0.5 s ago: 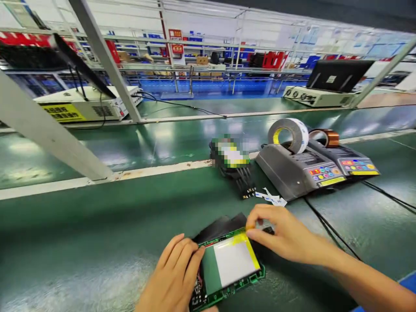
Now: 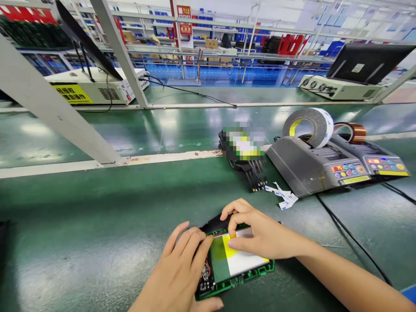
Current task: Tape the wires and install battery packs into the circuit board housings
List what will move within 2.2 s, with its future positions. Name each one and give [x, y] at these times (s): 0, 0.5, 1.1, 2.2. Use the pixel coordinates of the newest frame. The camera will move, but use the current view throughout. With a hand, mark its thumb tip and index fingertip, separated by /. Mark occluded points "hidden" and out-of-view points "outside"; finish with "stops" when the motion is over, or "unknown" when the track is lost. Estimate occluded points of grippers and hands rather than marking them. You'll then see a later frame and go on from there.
left hand: [221, 304]/[213, 240] [210, 311]/[214, 237] [207, 288]/[214, 238] [215, 280]/[219, 234]
right hand: [230, 246]/[234, 243] [228, 243]/[232, 240] [224, 238]/[225, 222] [224, 239]/[223, 237]

